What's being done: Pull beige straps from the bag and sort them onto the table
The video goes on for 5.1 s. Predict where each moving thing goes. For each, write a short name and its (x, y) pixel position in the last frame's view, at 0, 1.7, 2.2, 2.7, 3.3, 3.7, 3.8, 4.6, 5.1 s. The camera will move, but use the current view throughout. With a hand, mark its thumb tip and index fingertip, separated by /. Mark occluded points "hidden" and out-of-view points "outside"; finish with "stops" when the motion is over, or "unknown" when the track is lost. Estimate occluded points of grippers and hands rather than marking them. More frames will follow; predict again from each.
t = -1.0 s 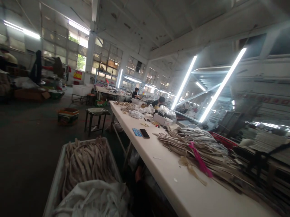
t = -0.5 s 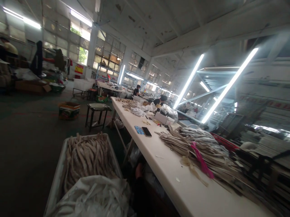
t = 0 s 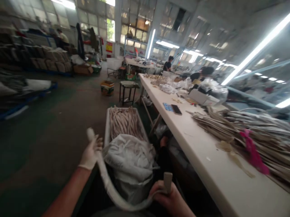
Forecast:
sleeved beige strap: (113, 194) (113, 140) (149, 178) hidden hidden hidden hidden hidden hidden
beige strap: (168, 182) (193, 178) (184, 207) (155, 155) (160, 170) (173, 156) (171, 149) (160, 165) (171, 155)
translucent white sleeve: hidden hidden hidden hidden hidden (143, 135) (148, 144) (138, 142) (149, 144)
right hand: (151, 193)/(151, 195) (183, 176)/(180, 177) (182, 214)/(177, 207) (157, 158)/(155, 155) (161, 175)/(158, 173) (163, 160)/(156, 160) (163, 153)/(155, 151) (153, 184)/(150, 184) (160, 160)/(158, 161)

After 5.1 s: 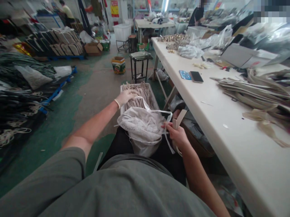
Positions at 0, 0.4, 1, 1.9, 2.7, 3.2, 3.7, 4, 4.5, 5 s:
beige strap: hidden hidden hidden hidden (163, 126) (175, 150) (171, 156) stops
beige strap: (179, 121) (152, 125) (154, 127) (160, 112) (167, 107) (153, 121) (148, 127) (143, 130) (140, 132) (142, 127)
translucent white sleeve: (156, 112) (137, 131) (139, 134) (148, 127) (147, 130) (90, 107) (117, 127) (135, 135) (134, 135) (132, 131)
left hand: (135, 95)/(136, 94) (136, 123)/(136, 115) (132, 139)/(132, 128) (147, 133)/(146, 133) (146, 151)/(144, 153) (78, 84)/(85, 83) (129, 128)/(130, 130) (131, 128)/(132, 132) (131, 128)/(132, 130) (129, 127)/(130, 128)
right hand: (165, 124)/(165, 125) (146, 129)/(141, 133) (144, 124)/(145, 127) (148, 122)/(150, 125) (151, 116)/(155, 120) (147, 127)/(146, 134) (141, 137)/(143, 143) (140, 136)/(141, 141) (140, 136)/(141, 140) (139, 131)/(140, 136)

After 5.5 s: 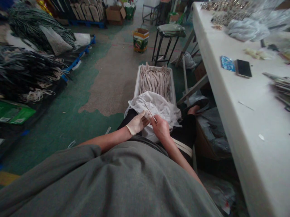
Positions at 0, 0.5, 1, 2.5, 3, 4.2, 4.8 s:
beige strap: (182, 149) (183, 148) (148, 118) (150, 123) (141, 119) (143, 121) (145, 123)
beige strap: (151, 115) (152, 116) (156, 111) (156, 119) (147, 116) (152, 111) (159, 116)
translucent white sleeve: (146, 116) (147, 117) (131, 110) (135, 114) (128, 110) (129, 111) (133, 117)
left hand: (145, 111)/(147, 113) (146, 112)/(147, 113) (138, 109)/(139, 111) (138, 113)/(141, 113) (132, 111)/(137, 109) (136, 113)/(140, 112) (121, 105)/(131, 106)
right hand: (152, 118)/(152, 123) (152, 119)/(152, 123) (151, 119)/(149, 113) (152, 124)/(156, 130) (145, 121)/(148, 128) (144, 118)/(144, 126) (149, 125)/(156, 134)

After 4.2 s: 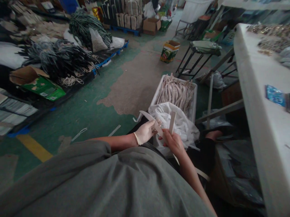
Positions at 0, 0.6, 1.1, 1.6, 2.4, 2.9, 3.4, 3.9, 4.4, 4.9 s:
beige strap: (160, 131) (161, 134) (170, 147) (157, 136) (169, 141) (161, 134) (167, 138) (171, 139) (172, 143) (163, 144)
beige strap: (172, 124) (181, 132) (203, 157) (169, 134) (180, 145) (168, 128) (171, 134) (182, 155) (177, 145) (246, 180)
translucent white sleeve: (149, 117) (151, 124) (152, 128) (148, 126) (156, 128) (150, 124) (156, 127) (162, 129) (160, 129) (159, 140)
left hand: (155, 121)/(159, 122) (141, 109)/(150, 113) (125, 100)/(129, 99) (109, 98)/(117, 99) (154, 122)/(155, 123) (158, 128)/(160, 131) (165, 131)/(166, 134) (162, 127)/(163, 130) (167, 135)/(168, 137) (133, 103)/(138, 102)
right hand: (162, 128)/(159, 136) (168, 138)/(172, 149) (186, 160)/(191, 174) (162, 139)/(164, 150) (179, 150)/(175, 143) (165, 135)/(163, 129) (170, 141)/(166, 133) (177, 149)/(173, 143) (171, 143)/(166, 139) (200, 170)/(197, 170)

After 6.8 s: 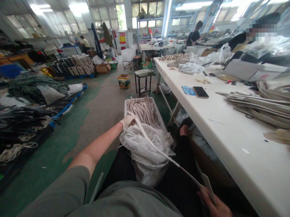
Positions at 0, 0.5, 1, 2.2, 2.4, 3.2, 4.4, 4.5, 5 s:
beige strap: (208, 188) (181, 145) (192, 159) (156, 128) (165, 131) (167, 120) (176, 167) (160, 174) (132, 162)
translucent white sleeve: hidden hidden hidden (136, 99) (159, 142) (160, 138) (124, 139) (122, 139) (121, 141)
left hand: (139, 115)/(137, 120) (147, 113)/(147, 114) (141, 136)/(141, 138) (130, 98)/(137, 100) (158, 141)/(160, 142) (155, 161)/(156, 160) unknown
right hand: (202, 191)/(198, 189) (161, 128)/(161, 128) (190, 161)/(188, 160) (149, 137)/(147, 140) (155, 129)/(157, 137) (166, 125)/(165, 129) (170, 173)/(176, 190) (151, 170)/(156, 186) (130, 167)/(134, 182)

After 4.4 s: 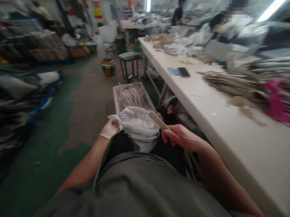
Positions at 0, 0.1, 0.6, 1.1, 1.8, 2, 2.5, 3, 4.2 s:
beige strap: (165, 127) (154, 136) (130, 135) (138, 147) (130, 145) (131, 145) (131, 145) (129, 149) (134, 139)
translucent white sleeve: (119, 120) (117, 121) (117, 121) (119, 127) (101, 137) (105, 134) (106, 135) (104, 137) (102, 135)
right hand: (162, 130)/(166, 142) (146, 135)/(152, 146) (128, 139)/(133, 149) (124, 134)/(127, 145) (128, 147)/(128, 149) (129, 148)/(128, 147) (129, 144)/(131, 149) (127, 150)/(130, 152) (129, 138)/(134, 143)

